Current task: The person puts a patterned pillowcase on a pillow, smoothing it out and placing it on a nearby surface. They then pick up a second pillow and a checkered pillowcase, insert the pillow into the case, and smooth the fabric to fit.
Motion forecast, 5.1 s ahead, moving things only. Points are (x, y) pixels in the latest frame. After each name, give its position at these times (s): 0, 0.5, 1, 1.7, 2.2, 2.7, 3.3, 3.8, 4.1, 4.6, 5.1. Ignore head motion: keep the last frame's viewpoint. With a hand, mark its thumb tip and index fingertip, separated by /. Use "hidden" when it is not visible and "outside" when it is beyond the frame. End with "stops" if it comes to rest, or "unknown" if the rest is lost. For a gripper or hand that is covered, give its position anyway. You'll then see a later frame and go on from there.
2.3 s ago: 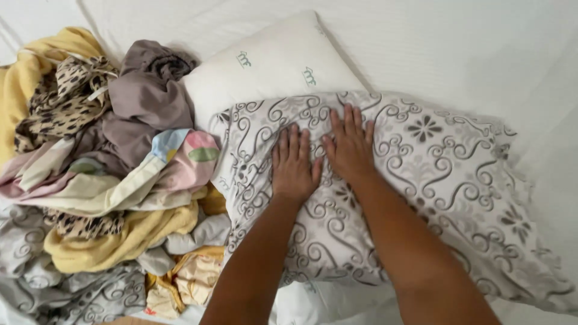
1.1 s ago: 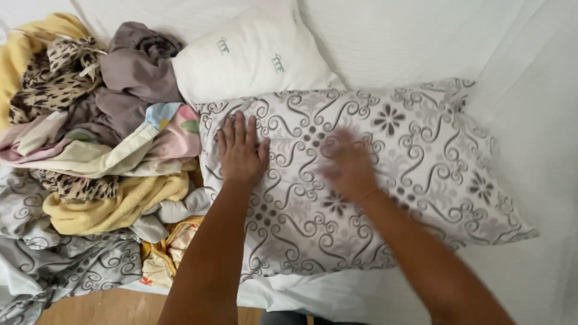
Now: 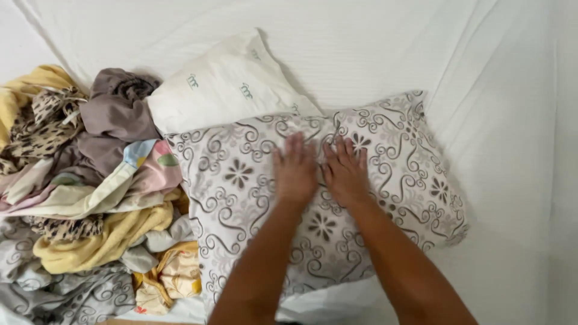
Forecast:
pillow in grey swirl-patterned case: (316, 194) (320, 210) (332, 298) (298, 190) (291, 173) (283, 158) (292, 145) (300, 157) (293, 168) (282, 186) (247, 268)
left hand: (312, 159)/(299, 133) (214, 233)/(203, 236) (138, 128)/(148, 125) (285, 183)/(286, 156) (272, 237)/(269, 206) (265, 129)/(262, 104) (272, 124)/(268, 103) (256, 108)/(243, 81) (270, 139)/(260, 114) (217, 169)/(176, 143) (253, 171)/(225, 152)
right hand: (332, 162)/(336, 138) (439, 206)/(442, 207) (555, 237)/(556, 207) (291, 199)/(306, 175) (279, 242)/(298, 217) (267, 132)/(277, 109) (386, 141)/(409, 132) (388, 157)/(409, 149) (369, 169)/(392, 162) (399, 246)/(429, 244) (217, 164)/(283, 119)

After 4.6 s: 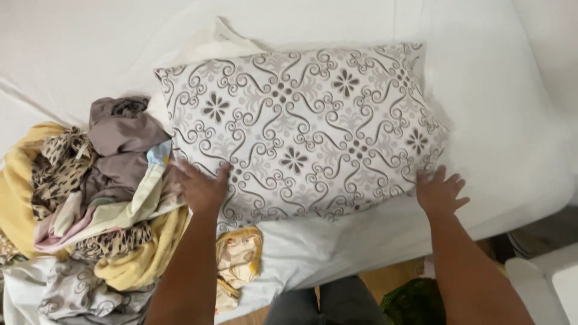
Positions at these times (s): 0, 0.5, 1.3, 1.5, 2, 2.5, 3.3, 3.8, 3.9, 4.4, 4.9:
pillow in grey swirl-patterned case: (298, 134) (307, 162) (513, 155) (454, 132) (291, 179) (293, 139) (293, 139) (293, 139) (293, 139) (293, 139) (322, 131)
left hand: (230, 168)/(184, 159) (265, 147)/(234, 140) (278, 151)/(323, 146) (204, 135)/(229, 122) (266, 167)/(237, 140) (300, 156)/(281, 127) (288, 149)/(280, 122) (233, 144)/(207, 122) (247, 162)/(216, 140) (255, 134)/(220, 108) (283, 145)/(267, 108)
right hand: (415, 171)/(439, 160) (236, 140)/(275, 81) outside (561, 105)/(569, 88) (376, 157)/(402, 137) (319, 153)/(337, 131) (299, 146)/(312, 120) (370, 150)/(392, 132) (372, 147)/(400, 130) (360, 150)/(394, 127) (325, 165)/(349, 122)

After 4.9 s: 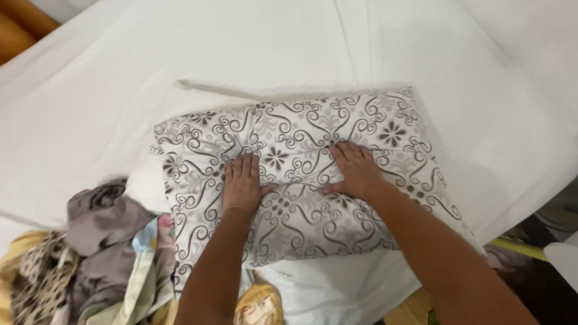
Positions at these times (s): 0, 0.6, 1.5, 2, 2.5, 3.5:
pillow in grey swirl-patterned case: (303, 179) (332, 191) hidden hidden hidden hidden
left hand: (277, 186)/(252, 155) (277, 179)/(269, 162) unknown
right hand: (323, 195)/(334, 147) (364, 188)/(370, 166) unknown

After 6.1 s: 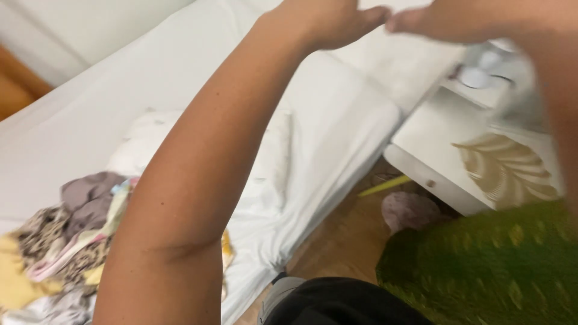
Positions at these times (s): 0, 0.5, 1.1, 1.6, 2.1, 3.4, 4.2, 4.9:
white pillow with green logos: (248, 158) (248, 158) (248, 158) (245, 166) (263, 127) (295, 143) (291, 150) (305, 129)
left hand: (361, 26)/(339, 21) (262, 150)/(255, 135) (244, 188)/(238, 172) (222, 170)/(220, 166) (225, 132)/(229, 123) (268, 132)/(252, 128) (250, 190)/(226, 194) (256, 238)/(239, 223)
right hand: (393, 31)/(417, 16) (267, 148)/(260, 121) (266, 183)/(272, 156) (265, 176)/(266, 165) (294, 122)/(294, 120) (272, 135)/(276, 120) (321, 152)/(325, 138) (276, 229)/(274, 206)

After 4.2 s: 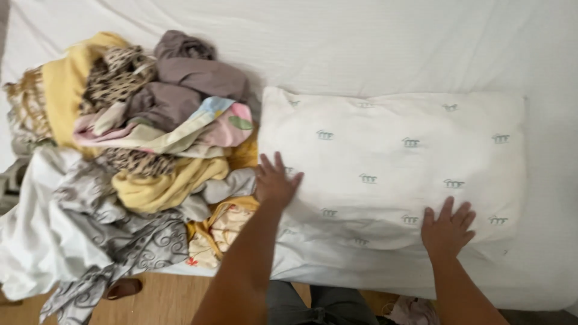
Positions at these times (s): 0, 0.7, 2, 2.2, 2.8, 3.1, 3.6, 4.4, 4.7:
white pillow with green logos: (393, 172) (372, 263) stops
left hand: (305, 177)/(278, 153) (265, 235)/(264, 202) unknown
right hand: (423, 208)/(447, 195) (294, 235)/(313, 209) unknown

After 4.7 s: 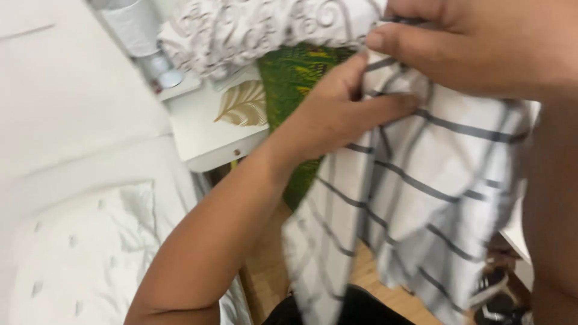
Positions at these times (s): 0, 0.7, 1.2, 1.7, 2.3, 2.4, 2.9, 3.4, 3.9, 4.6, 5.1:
white checkered pillowcase: (443, 181) (176, 179) (107, 303) outside outside outside outside outside outside outside outside
white checkered pillowcase: (330, 226) (127, 257) outside outside outside outside stops
left hand: (411, 103)/(414, 78) (35, 247)/(49, 229) outside outside unknown
right hand: (383, 40)/(397, 54) (114, 133)/(143, 144) (18, 295)/(34, 291) outside outside outside outside outside outside outside outside

